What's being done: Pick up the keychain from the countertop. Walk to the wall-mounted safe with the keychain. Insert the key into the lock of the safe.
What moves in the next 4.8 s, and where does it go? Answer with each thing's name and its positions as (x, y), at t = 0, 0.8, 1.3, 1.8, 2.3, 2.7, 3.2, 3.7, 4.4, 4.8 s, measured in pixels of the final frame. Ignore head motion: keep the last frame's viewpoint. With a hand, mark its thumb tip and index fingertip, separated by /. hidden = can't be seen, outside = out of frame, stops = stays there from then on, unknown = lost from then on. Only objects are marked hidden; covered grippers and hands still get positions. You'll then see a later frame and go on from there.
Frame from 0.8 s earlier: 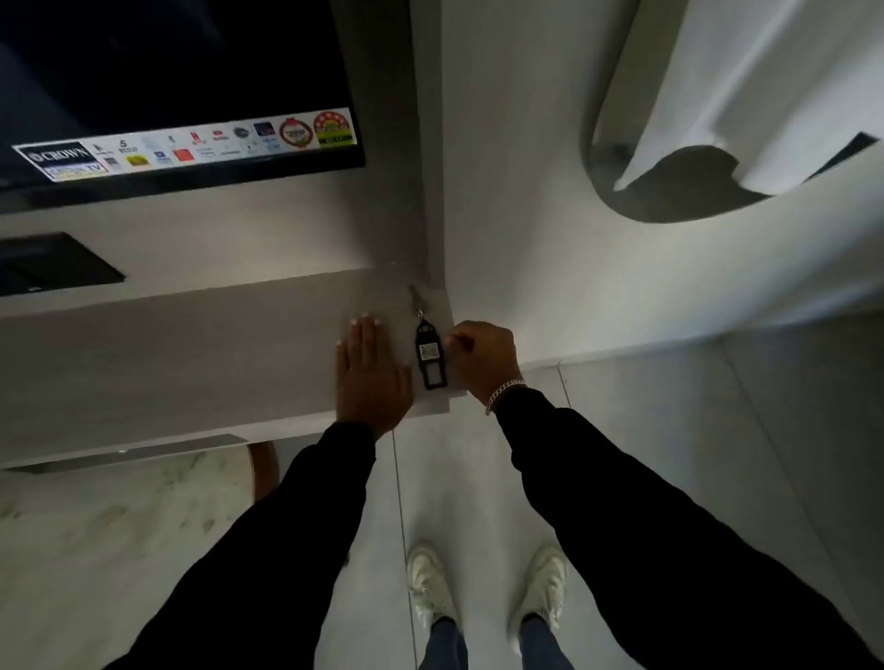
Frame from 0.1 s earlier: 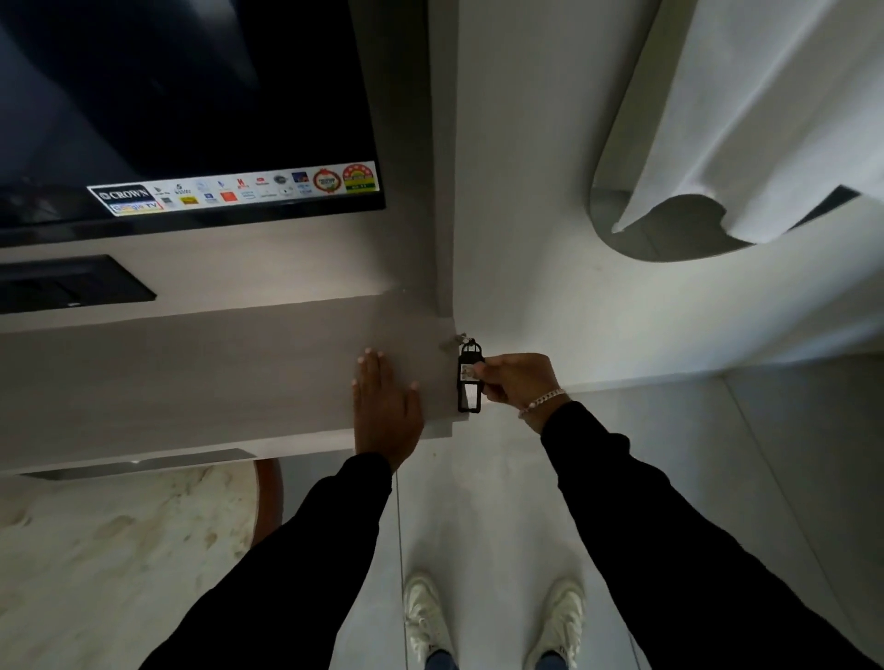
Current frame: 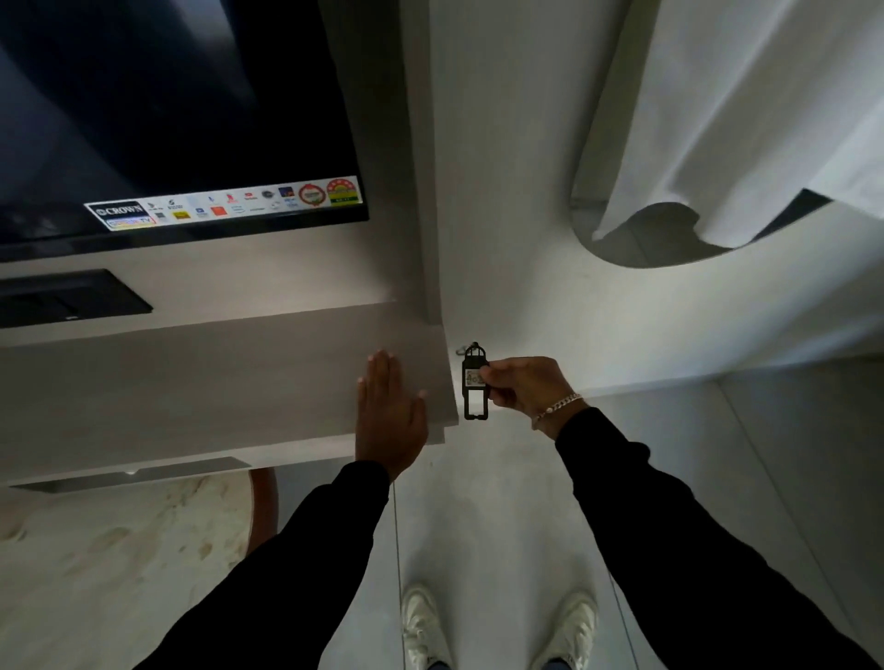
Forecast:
black tag keychain with keys: (475, 378) (857, 356) outside outside outside outside outside outside outside outside
left hand: (418, 394)/(389, 357) (781, 324)/(732, 260) outside outside outside outside outside outside outside outside
right hand: (481, 376)/(485, 380) (858, 349)/(849, 344) outside outside outside outside outside outside outside outside

